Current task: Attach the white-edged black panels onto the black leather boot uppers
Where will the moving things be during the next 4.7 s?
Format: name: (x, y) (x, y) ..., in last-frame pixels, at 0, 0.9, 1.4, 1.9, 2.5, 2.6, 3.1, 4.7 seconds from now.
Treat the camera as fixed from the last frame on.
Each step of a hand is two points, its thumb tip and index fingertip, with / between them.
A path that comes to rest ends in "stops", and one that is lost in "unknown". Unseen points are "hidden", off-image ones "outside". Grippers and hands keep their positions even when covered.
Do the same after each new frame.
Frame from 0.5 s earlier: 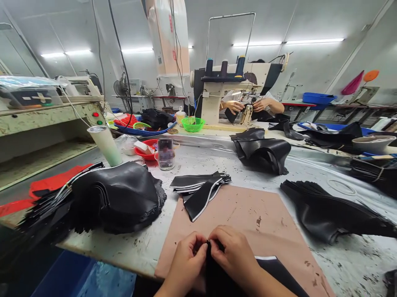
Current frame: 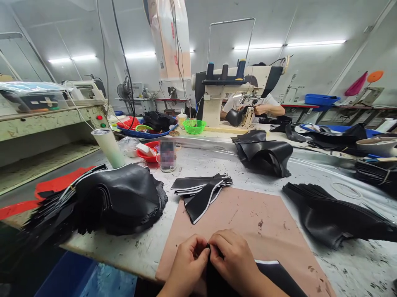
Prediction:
large black leather boot upper: (248, 282) hidden hidden (253, 287) (248, 292) (248, 294) (249, 293) hidden
curved black leather piece with seam: (329, 213) (329, 213) (340, 203) (294, 219) (231, 244) (230, 245) (230, 243) (230, 268)

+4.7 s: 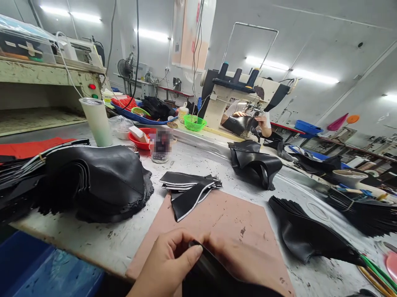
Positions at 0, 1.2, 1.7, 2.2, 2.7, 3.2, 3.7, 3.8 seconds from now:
curved black leather piece with seam: (220, 279) (211, 291) outside (188, 201) (187, 200) (188, 204) stops
wooden-handled hammer: outside outside outside outside (301, 255) (285, 239) stops
right hand: (215, 239)/(204, 265) (230, 282)/(233, 283) (313, 256)/(291, 274) outside/(365, 296) (279, 239)/(273, 239) (266, 228)/(261, 230) (270, 230)/(262, 229) (269, 229)/(261, 229)

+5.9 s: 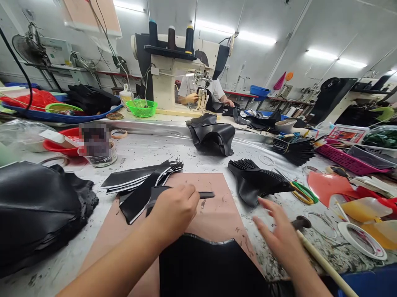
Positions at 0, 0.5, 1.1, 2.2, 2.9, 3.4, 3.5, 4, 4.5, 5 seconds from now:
large black leather boot upper: (208, 267) (208, 267) (208, 267) (208, 267) (208, 267) (208, 267) (208, 267) (217, 272) (219, 270) (222, 269)
curved black leather piece with seam: (164, 200) (224, 225) (194, 234) (193, 234) (202, 226) (205, 225) (203, 220) stops
left hand: (192, 204)/(193, 210) (158, 275)/(169, 260) (168, 278)/(170, 257) (170, 275)/(172, 253) (192, 284)/(184, 235) (192, 280)/(191, 233) (190, 277)/(191, 233) (211, 295)/(202, 237) (217, 293)/(215, 238) (223, 291)/(222, 239)
right hand: (257, 218)/(259, 198) (201, 214)/(198, 213) (167, 231)/(175, 234) (175, 229)/(178, 224) (219, 212)/(210, 207) (213, 225)/(208, 213) (212, 220)/(207, 204) (213, 218)/(209, 208) (233, 232)/(238, 224) (236, 235)/(246, 224)

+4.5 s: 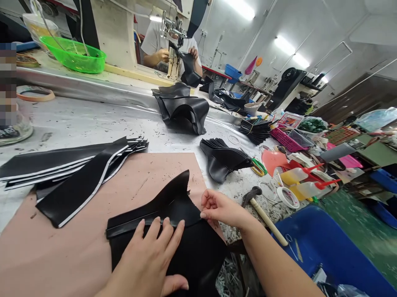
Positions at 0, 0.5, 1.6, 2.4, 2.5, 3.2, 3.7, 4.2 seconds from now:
large black leather boot upper: (183, 260) (185, 258) (146, 264) (142, 268) stops
curved black leather piece with seam: (164, 208) (166, 209) (179, 199) (175, 198) stops
white-edged black panel: (81, 184) (81, 184) (81, 184) (85, 191) (87, 192) (81, 199) (92, 220) (99, 211)
left hand: (181, 279)/(181, 225) (187, 273)/(188, 224) outside (47, 234)/(47, 235) (49, 229)/(46, 230) (65, 226)/(66, 226) outside/(52, 263) outside/(51, 278)
right hand: (200, 216)/(205, 206) (203, 217)/(213, 205) (136, 226)/(125, 225) (74, 242)/(62, 247) (80, 236)/(66, 235) (80, 252)/(57, 247) outside (45, 279)/(46, 293)

